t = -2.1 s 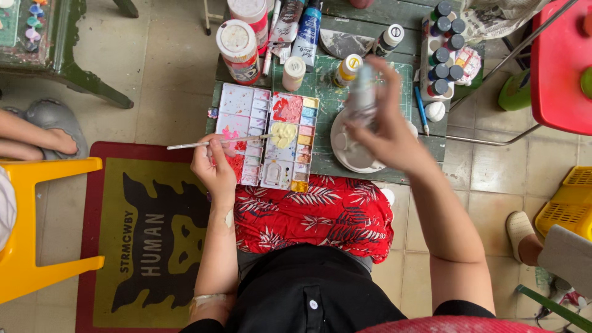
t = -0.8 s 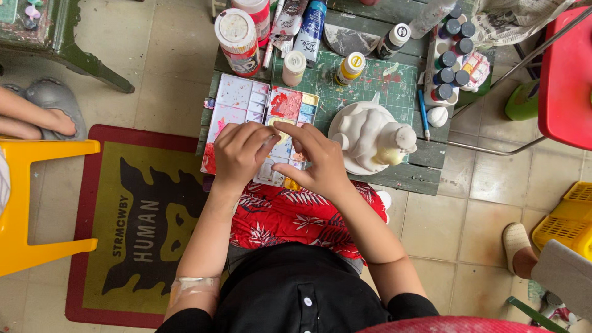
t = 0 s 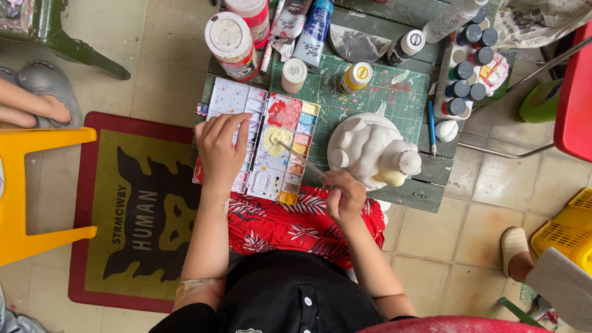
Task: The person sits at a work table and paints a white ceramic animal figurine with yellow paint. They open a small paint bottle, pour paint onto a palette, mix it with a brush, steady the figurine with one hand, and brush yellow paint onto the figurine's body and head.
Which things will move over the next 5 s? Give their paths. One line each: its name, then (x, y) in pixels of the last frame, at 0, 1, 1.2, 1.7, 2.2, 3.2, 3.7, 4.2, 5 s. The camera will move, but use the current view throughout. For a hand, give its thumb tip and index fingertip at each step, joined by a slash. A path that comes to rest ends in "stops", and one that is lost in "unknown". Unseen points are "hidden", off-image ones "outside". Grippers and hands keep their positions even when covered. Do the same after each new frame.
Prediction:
long thin paintbrush: (313, 167) (324, 178) (325, 176) (335, 169) (332, 159) (336, 153) (336, 151) (338, 152) (329, 149)
white ceramic animal figurine: (372, 153) (372, 153) (368, 154) (381, 144) (383, 132) (383, 132) (386, 127) stops
small yellow paint bottle: (355, 78) (355, 78) (355, 78) (355, 78) (350, 79) (363, 77) (369, 72) stops
left hand: (247, 122)/(247, 117) (336, 160)/(344, 118) (344, 177)/(379, 108) (365, 158)/(429, 101) (368, 102)/(394, 55) (357, 92)/(351, 76) (391, 121)/(362, 98) (378, 101)/(366, 87) (298, 85)/(301, 53)
right hand: (336, 183)/(331, 179) (337, 182)/(335, 179) (335, 182)/(333, 179) (335, 165)/(334, 161) (336, 154)/(335, 151) (338, 148)/(337, 145) (337, 145)/(336, 140) (336, 144)/(334, 140) (340, 148)/(335, 145)

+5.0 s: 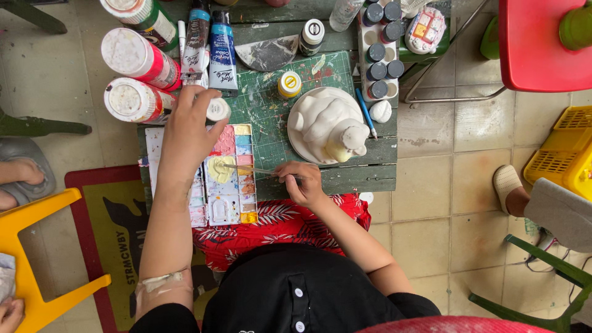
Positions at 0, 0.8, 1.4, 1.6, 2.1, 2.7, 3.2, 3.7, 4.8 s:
long thin paintbrush: (270, 172) (276, 172) (280, 172) (281, 169) (285, 167) (283, 171) (295, 175) (299, 182) (296, 168)
white ceramic animal figurine: (327, 126) (327, 126) (327, 126) (327, 126) (327, 126) (327, 126) (332, 136) (331, 138) (342, 127)
folding paint palette: (204, 176) (201, 176) (203, 177) (206, 174) (212, 172) (223, 180) stops
small white paint bottle: (217, 110) (259, 107) stops
blue and white brush: hidden hidden hidden hidden hidden hidden hidden (205, 210) (239, 146)
left hand: (228, 119)/(218, 92) (233, 119)/(236, 118) (247, 115)/(242, 117) (248, 109)/(242, 108) (245, 107)/(238, 104) (319, 120)/(322, 114) (353, 152)/(350, 138) (350, 167)/(358, 145) (233, 163)/(223, 162)
right hand: (280, 167)/(274, 167) (293, 166)/(286, 167) (293, 163)/(287, 165) (294, 161)/(288, 163) (297, 157)/(292, 159) (286, 168)/(287, 162) (295, 177)/(293, 169) (298, 186)/(297, 178) (310, 173)/(308, 168)

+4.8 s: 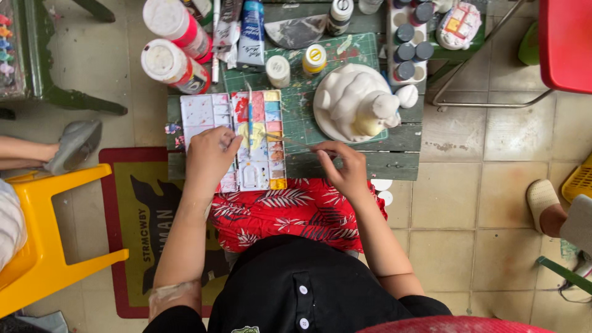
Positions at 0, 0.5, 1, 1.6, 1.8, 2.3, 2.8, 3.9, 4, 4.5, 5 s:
long thin paintbrush: (305, 145) (309, 150) (310, 148) (308, 152) (308, 154) (308, 156) (301, 154) (417, 187) (424, 191) (430, 212) (431, 213)
white ceramic animal figurine: (356, 104) (356, 104) (356, 104) (356, 104) (356, 104) (356, 104) (356, 104) (355, 117) (355, 118) (355, 120) (340, 147)
blue and white brush: (250, 116) (250, 108) (228, 120) (221, 137) (213, 143) (219, 114) (220, 133) stops
left hand: (243, 135)/(234, 133) (265, 104)/(250, 106) (236, 106)/(229, 109) (221, 123)/(220, 124) (216, 130)/(214, 130) (229, 115)/(217, 114) (237, 155)/(232, 155) (346, 147)/(331, 91) (348, 136)/(331, 85) (349, 127)/(348, 81) (334, 151)/(350, 108)
right hand: (320, 151)/(317, 147) (323, 154)/(322, 151) (327, 144)/(323, 141) (315, 147)/(321, 146) (317, 154)/(320, 152) (324, 158)/(322, 158) (315, 156)/(312, 154) (437, 188)/(424, 182) (442, 192)/(429, 185) (455, 215)/(441, 209) (442, 208)/(433, 201)

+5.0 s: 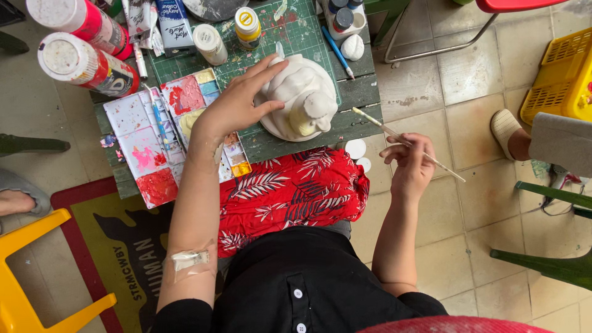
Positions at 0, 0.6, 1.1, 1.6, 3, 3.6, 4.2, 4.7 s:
long thin paintbrush: (409, 144) (402, 109) (412, 99) (406, 98) (409, 99) (401, 121) (399, 132) (403, 127)
left hand: (292, 104)/(296, 49) (324, 137)/(256, 84) (324, 129)/(253, 83) (324, 129)/(257, 84) (325, 127)/(258, 81) stops
right hand: (418, 135)/(408, 132) (397, 83)/(389, 90) (407, 73)/(397, 83) (398, 73)/(391, 83) (402, 73)/(393, 84) (392, 96)/(380, 98) (387, 110)/(377, 108) (394, 107)/(383, 111)

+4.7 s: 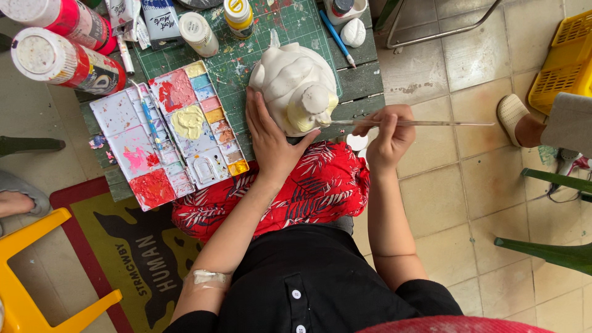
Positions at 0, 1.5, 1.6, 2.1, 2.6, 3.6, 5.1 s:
long thin paintbrush: (407, 123) (415, 124) (407, 117) (424, 112) (425, 100) (362, 175) (400, 141)
right hand: (398, 102)/(385, 107) (410, 103)/(396, 103) (408, 98)/(393, 99) (418, 89)/(403, 92) (415, 80)/(404, 82) (343, 154)/(348, 144) (406, 121)/(392, 121)

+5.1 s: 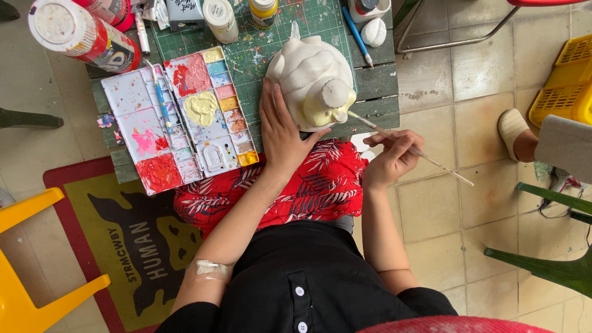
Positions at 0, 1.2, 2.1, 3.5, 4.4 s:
long thin paintbrush: (409, 148) (410, 155) (391, 176) (385, 167) (385, 173)
white ceramic animal figurine: (311, 84) (324, 90) (307, 102) stops
left hand: (339, 123)/(272, 67) (327, 137)/(296, 55) (313, 127)/(274, 83) (314, 127)/(285, 72) (314, 126)/(285, 71)
right hand: (417, 130)/(402, 127) (426, 133)/(409, 137) (380, 159)/(377, 150) (372, 148)/(369, 136) (371, 150)/(366, 142)

